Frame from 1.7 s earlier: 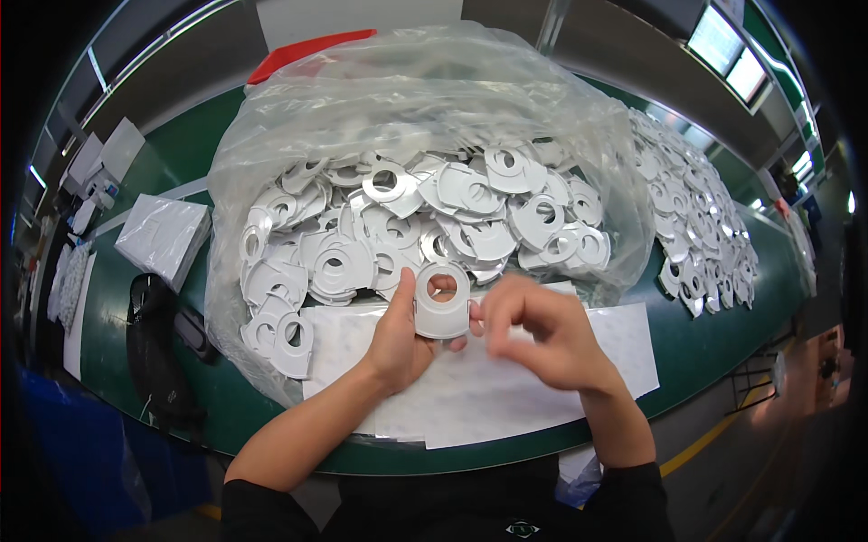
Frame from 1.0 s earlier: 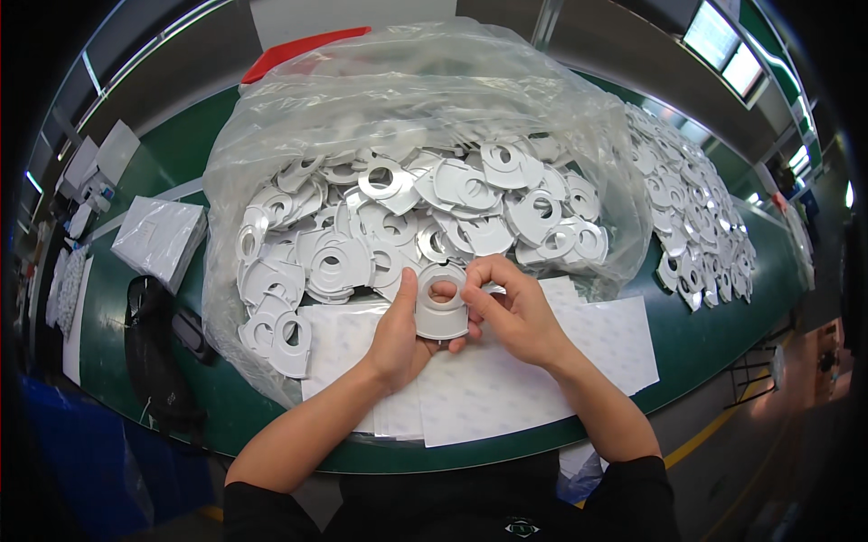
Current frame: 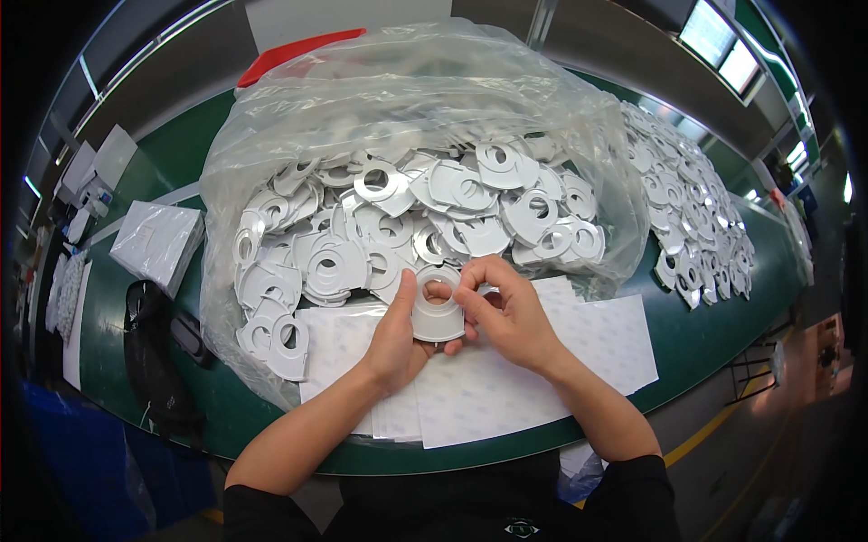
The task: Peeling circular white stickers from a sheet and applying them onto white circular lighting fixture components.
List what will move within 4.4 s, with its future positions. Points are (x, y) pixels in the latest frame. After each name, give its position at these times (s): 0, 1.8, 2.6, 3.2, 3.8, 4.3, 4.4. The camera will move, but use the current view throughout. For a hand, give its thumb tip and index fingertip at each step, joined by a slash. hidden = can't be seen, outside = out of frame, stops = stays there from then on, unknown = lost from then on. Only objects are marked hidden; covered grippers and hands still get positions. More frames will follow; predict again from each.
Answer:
white plastic fixture component: (335, 264) (335, 264) (343, 263) (375, 268) (452, 317) (456, 321) (457, 322)
translucent ring sticker: (437, 290) (454, 301) hidden hidden hidden hidden hidden
left hand: (401, 269)/(461, 297) (401, 267)/(465, 305) (339, 289)/(332, 238) (384, 275)/(365, 271) (414, 282)/(467, 298) (419, 284)/(477, 300) (420, 285)/(478, 301)
right hand: (459, 294)/(462, 298) (465, 314)/(487, 300) (640, 199)/(638, 182) (450, 427)/(450, 411) (455, 434)/(457, 424) (510, 326)/(519, 303) (500, 307)/(510, 273)

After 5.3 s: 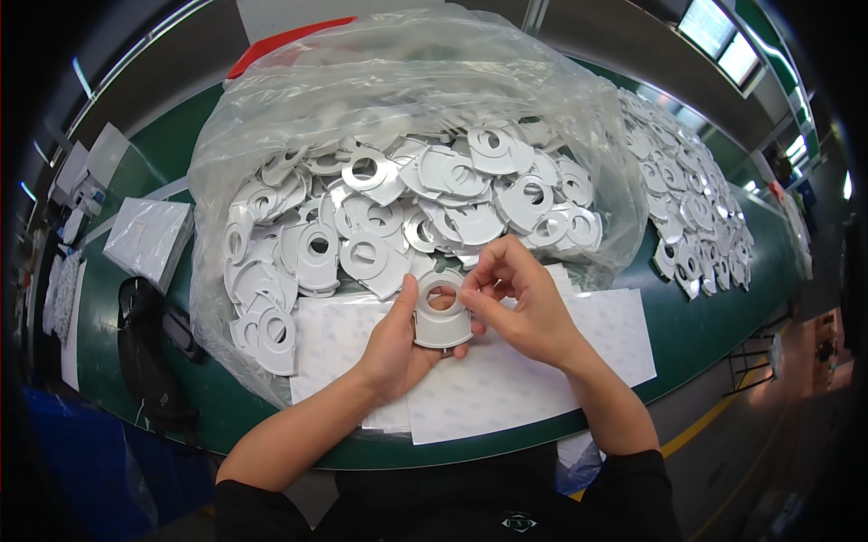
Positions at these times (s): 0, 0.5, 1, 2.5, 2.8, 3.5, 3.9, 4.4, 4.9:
white plastic fixture component: (442, 312) (442, 311) (438, 311) (449, 329) (460, 324) hidden hidden hidden hidden
white plastic fixture component: hidden hidden hidden hidden hidden hidden hidden (375, 283) (414, 295)
translucent ring sticker: (441, 294) (441, 293) (435, 294) (453, 313) (465, 306) hidden hidden hidden hidden
left hand: (405, 274)/(464, 291) (404, 273)/(465, 292) (444, 298)/(457, 290) (399, 269)/(467, 286) (416, 272)/(457, 279) (291, 327)/(265, 289) (314, 281)/(287, 288) (347, 239)/(377, 266) (414, 332)/(411, 301)
right hand: (466, 296)/(483, 276) (466, 298)/(480, 284) (467, 306)/(461, 287) (472, 318)/(490, 307) (492, 282)/(496, 288) (444, 343)/(443, 323) (440, 354)/(440, 323) (443, 359)/(442, 329) (443, 369)/(446, 350)

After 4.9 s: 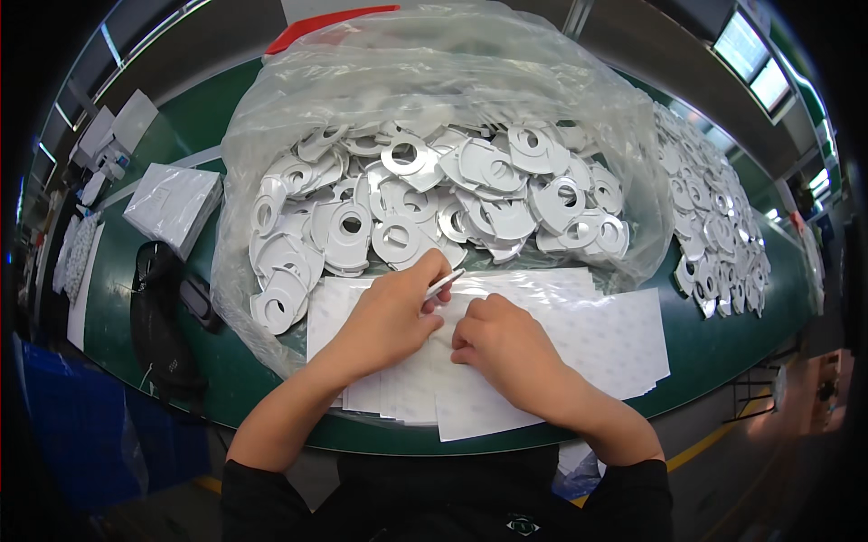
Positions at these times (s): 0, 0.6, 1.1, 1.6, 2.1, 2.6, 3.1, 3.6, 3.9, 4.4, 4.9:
white plastic fixture component: (442, 283) (449, 295) (450, 302) (450, 302) (451, 304) (450, 304) (451, 303) (458, 307) (465, 314) (468, 321) (460, 318)
translucent ring sticker: hidden (483, 263) (454, 284) (453, 284) (453, 288) (453, 286) (451, 286) (459, 292) (466, 299) (475, 304) (466, 304)
left hand: (438, 321)/(438, 289) (426, 246)/(470, 279) (418, 253)/(474, 287) (418, 252)/(473, 290) (418, 253)/(472, 292) (417, 253)/(464, 292) (461, 286)/(473, 296) (470, 297)/(482, 287) (477, 303)/(486, 288) (433, 260)/(490, 283) (421, 247)/(491, 282)
right hand: (463, 361)/(468, 341) (504, 285)/(507, 282) (481, 294)/(482, 294) (481, 295)/(485, 296) (481, 296)/(484, 297) (479, 298)/(483, 298) (482, 300)/(489, 288) (485, 284)/(477, 281) (483, 282)/(488, 291) (465, 303)/(505, 298) (489, 301)/(503, 300)

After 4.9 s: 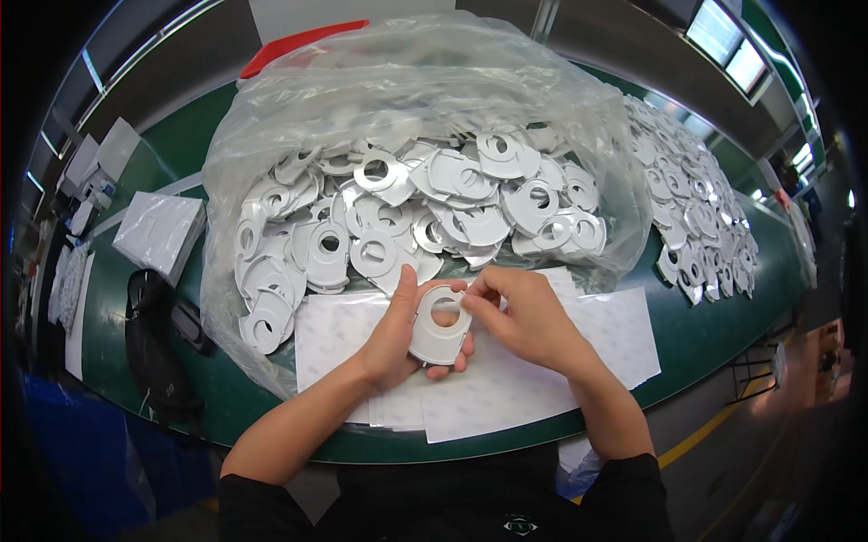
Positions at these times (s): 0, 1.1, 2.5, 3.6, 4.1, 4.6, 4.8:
white sticker backing sheet: (541, 367) (515, 336) (622, 458) (604, 460) stops
left hand: (396, 260)/(469, 289) (387, 248)/(429, 286) unknown
right hand: (468, 307)/(482, 306) (623, 331)/(648, 313) (623, 476)/(623, 477) (583, 473)/(581, 473) (573, 471)/(570, 469) (570, 464)/(567, 462) (570, 463)/(566, 462)

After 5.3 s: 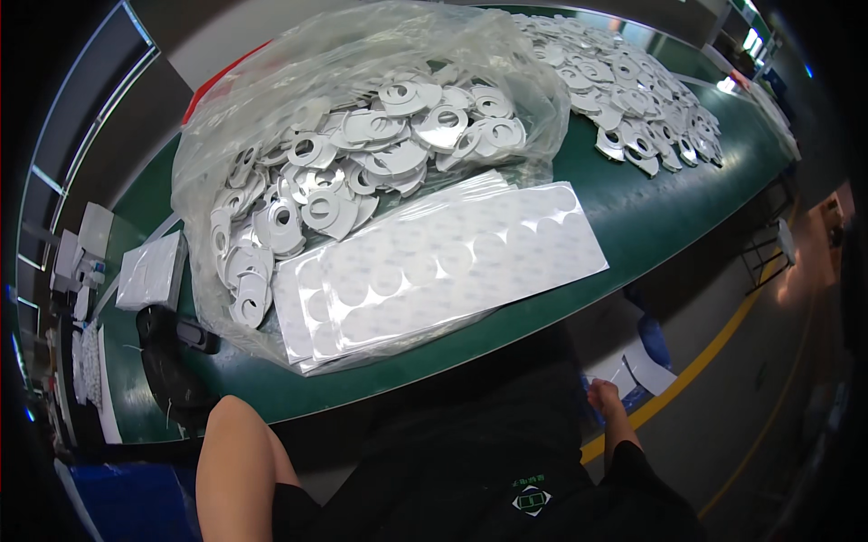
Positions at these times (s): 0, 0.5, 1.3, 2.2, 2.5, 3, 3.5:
right hand: (595, 381)/(592, 383) (594, 380)/(589, 381) (686, 260)/(689, 250) (691, 252)/(691, 244) (689, 254)/(689, 246) (686, 249)/(686, 240) outside

